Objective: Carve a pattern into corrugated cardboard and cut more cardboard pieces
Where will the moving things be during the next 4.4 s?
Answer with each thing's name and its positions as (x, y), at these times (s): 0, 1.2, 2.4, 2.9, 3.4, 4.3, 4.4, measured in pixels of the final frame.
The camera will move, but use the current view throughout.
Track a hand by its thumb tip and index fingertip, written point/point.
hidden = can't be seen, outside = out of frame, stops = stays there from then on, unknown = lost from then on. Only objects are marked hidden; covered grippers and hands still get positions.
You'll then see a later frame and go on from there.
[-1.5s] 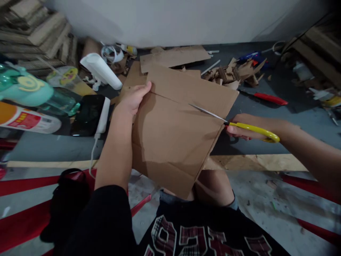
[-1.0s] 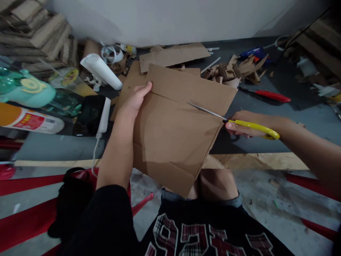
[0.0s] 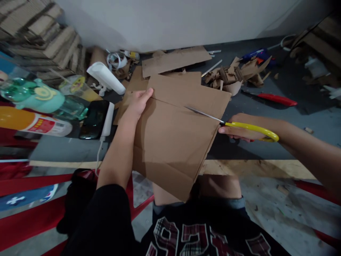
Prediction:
red and yellow handled scissors: (231, 124) (232, 124) (228, 122) (231, 129) (243, 127) (271, 122) (271, 122)
large cardboard sheet: (178, 132) (176, 124) (178, 123) (179, 125) (181, 131) (186, 143) (187, 143)
left hand: (152, 87)/(153, 96) (146, 82)/(145, 93) (148, 85)/(150, 94) (151, 84)/(141, 100) unknown
right hand: (213, 131)/(236, 139) (215, 128)/(233, 135) (212, 126)/(236, 129) (217, 131)/(240, 136) unknown

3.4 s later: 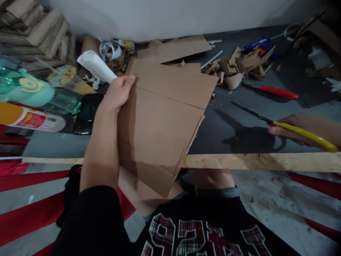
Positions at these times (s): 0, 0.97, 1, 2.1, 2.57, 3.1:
red and yellow handled scissors: (245, 120) (273, 115) stops
large cardboard sheet: (180, 125) (186, 137) (186, 137) hidden (186, 95) (195, 74)

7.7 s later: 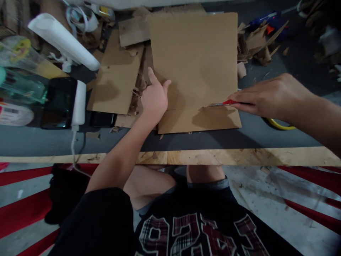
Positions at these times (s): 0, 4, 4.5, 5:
large cardboard sheet: (196, 75) (173, 102) (173, 90) (167, 78)
left hand: (170, 76)/(151, 69) (113, 74)/(113, 83) (122, 82)/(123, 80) (118, 84)/(113, 75)

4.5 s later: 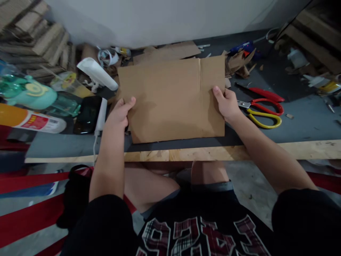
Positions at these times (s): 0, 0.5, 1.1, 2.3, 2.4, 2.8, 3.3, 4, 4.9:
large cardboard sheet: (173, 100) (166, 92) (170, 90) (168, 81) (159, 68) (133, 78) (154, 66) stops
narrow cardboard strip: hidden hidden hidden (227, 95) (225, 94) (219, 91) (208, 86) (177, 73) (187, 98)
left hand: (136, 96)/(135, 95) (133, 98)/(129, 92) (138, 94)/(131, 85) (149, 113)/(140, 97) (136, 107)/(125, 92) (120, 90)/(115, 83) (133, 55)/(118, 44) (177, 87)/(190, 90) (170, 87)/(202, 102)
right hand: (214, 85)/(210, 92) (216, 77)/(213, 87) (219, 73)/(213, 82) (228, 76)/(223, 86) unknown

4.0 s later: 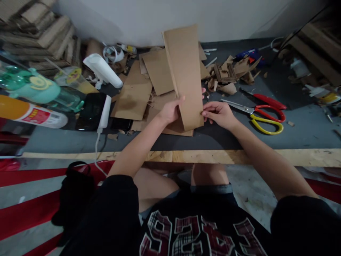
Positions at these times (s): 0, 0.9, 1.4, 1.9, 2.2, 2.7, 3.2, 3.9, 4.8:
narrow cardboard strip: (186, 77) (193, 101) (194, 100) (192, 98) (191, 95) (191, 91) (192, 86) (182, 92) (197, 101)
left hand: (185, 91)/(196, 93) (177, 90)/(207, 106) (180, 90)/(207, 108) (180, 91)/(204, 106) (184, 89)/(194, 95) (182, 88)/(191, 93) (183, 88)/(191, 99) (191, 110)/(199, 91) (201, 107)/(198, 106)

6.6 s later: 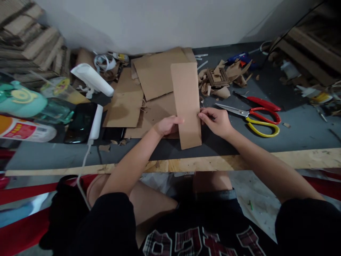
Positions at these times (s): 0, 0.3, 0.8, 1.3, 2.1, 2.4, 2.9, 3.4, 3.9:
narrow cardboard strip: (187, 105) (187, 109) (192, 110) (191, 106) (191, 106) (192, 108) (179, 93) (173, 99) (170, 93)
left hand: (184, 117)/(190, 119) (188, 109)/(197, 113) (190, 108)/(196, 116) (192, 110)/(193, 110) (194, 109)/(192, 111) (194, 110)/(193, 112) (180, 96)/(187, 98) (176, 100)/(191, 105) (166, 92)/(188, 109)
right hand: (198, 115)/(200, 121) (209, 105)/(206, 115) (202, 113)/(201, 111) (203, 108)/(202, 108) (203, 108)/(203, 110) (201, 109)/(204, 113) (196, 120)/(195, 111) (199, 115)/(197, 120) (194, 124)/(194, 121)

